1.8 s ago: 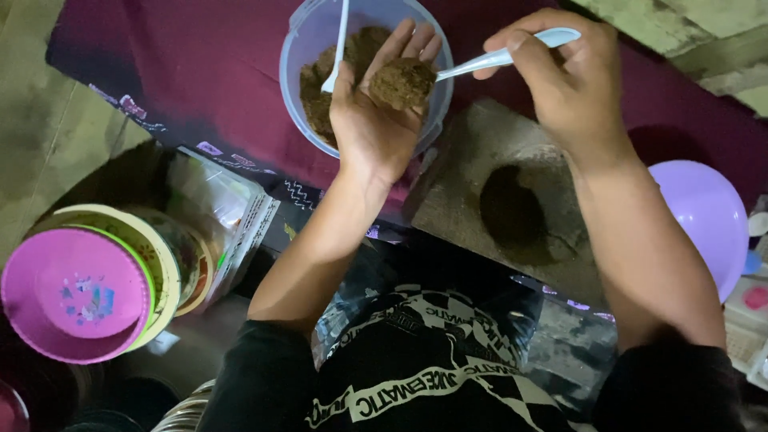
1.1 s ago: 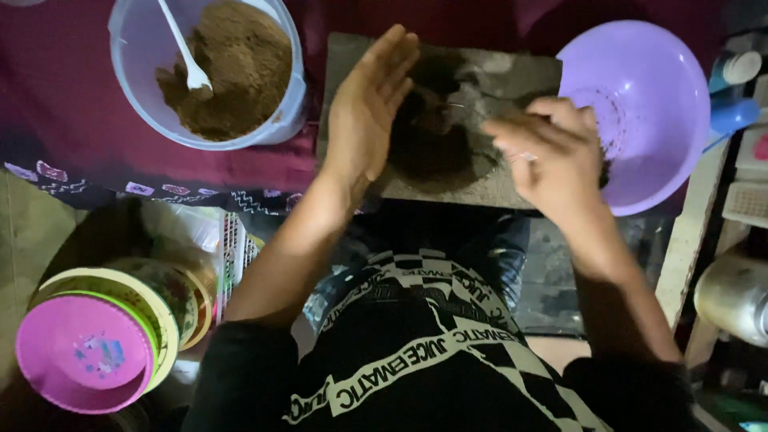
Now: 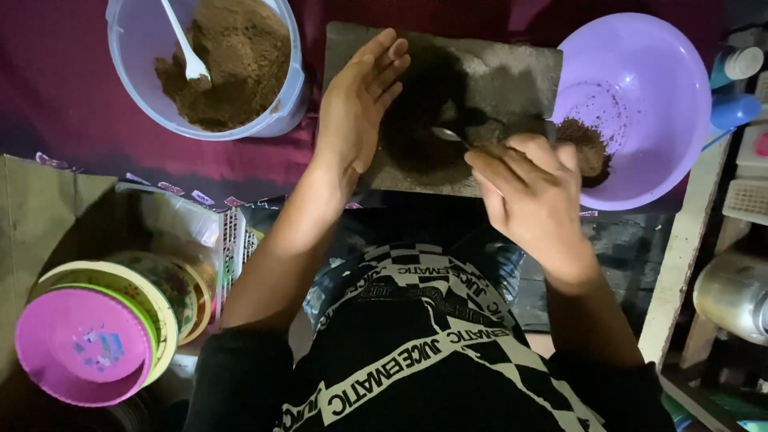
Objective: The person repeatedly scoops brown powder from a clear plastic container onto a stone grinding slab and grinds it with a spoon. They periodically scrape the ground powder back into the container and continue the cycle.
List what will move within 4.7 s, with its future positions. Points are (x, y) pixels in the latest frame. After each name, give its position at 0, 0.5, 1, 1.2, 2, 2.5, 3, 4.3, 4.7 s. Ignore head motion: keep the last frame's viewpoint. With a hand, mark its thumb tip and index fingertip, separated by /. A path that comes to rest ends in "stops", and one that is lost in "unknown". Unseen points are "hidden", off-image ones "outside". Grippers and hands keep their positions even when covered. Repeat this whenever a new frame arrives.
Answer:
metal spoon: (466, 143) (486, 133) (483, 58) (349, 17) (233, 84) (225, 81) outside (474, 131) (477, 158)
left hand: (366, 61)/(390, 33) (372, 63)/(396, 33) (297, 32)/outside (106, 19)/outside (58, 36)/(86, 18) (22, 35)/(84, 28) (32, 37)/outside (406, 47)/(429, 12) (434, 72)/(452, 51)
right hand: (480, 167)/(469, 160) (514, 146)/(503, 141) (532, 40)/(513, 43) outside (243, 75)/(241, 81) (233, 58)/(229, 67) outside (504, 130)/(489, 131) (495, 163)/(484, 158)

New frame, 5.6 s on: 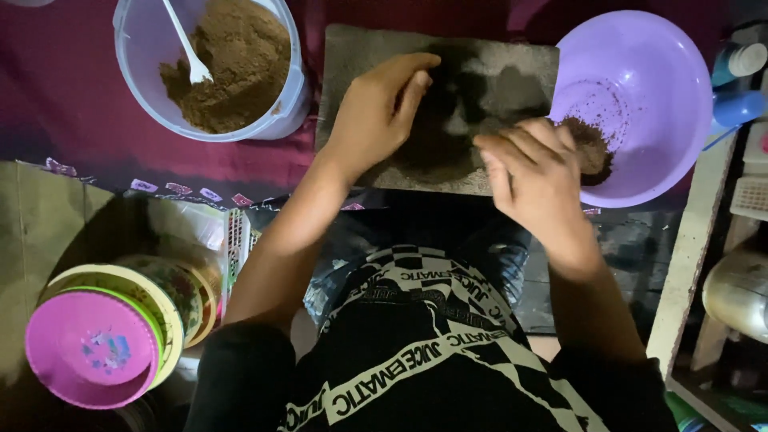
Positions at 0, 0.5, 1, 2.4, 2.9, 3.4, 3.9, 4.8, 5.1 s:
metal spoon: (473, 144) (529, 113) (241, 48) (216, 33) (207, 42) (198, 50) (189, 58) (201, 38) (218, 52)
white plastic spoon: (185, 40) (185, 40) (185, 40) (157, 15) (134, 11) (144, 15) (156, 38) (133, 50) (144, 31)
left hand: (419, 77)/(437, 64) (413, 74)/(437, 66) (12, 67)/(70, 42) (155, 46)/(157, 59) (141, 49)/(140, 47) (143, 50)/(137, 30) (162, 46)/(148, 35) (133, 61)/(135, 66) (148, 55)/(146, 45)
right hand: (495, 145)/(484, 141) (573, 100)/(552, 104) (282, 44)/(272, 46) (226, 12)/(252, 38) (230, 1)/(247, 20) (200, 22)/(215, 34) (213, 61)/(197, 60) (212, 23)/(228, 49) (216, 16)/(230, 33)

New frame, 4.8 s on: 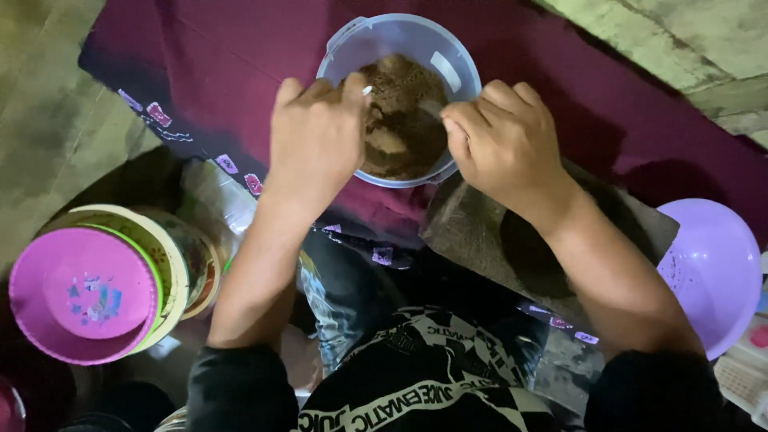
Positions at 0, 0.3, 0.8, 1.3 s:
metal spoon: (440, 114) (429, 120) (420, 87) (413, 136)
white plastic spoon: (366, 91) (377, 77) (350, 73) (353, 101)
left hand: (357, 97)/(352, 99) (366, 95)/(363, 83) (346, 83)/(339, 77) (347, 106)/(340, 107)
right hand: (459, 108)/(457, 132) (449, 95)/(449, 110) (437, 86)/(422, 81) (427, 129)/(412, 130)

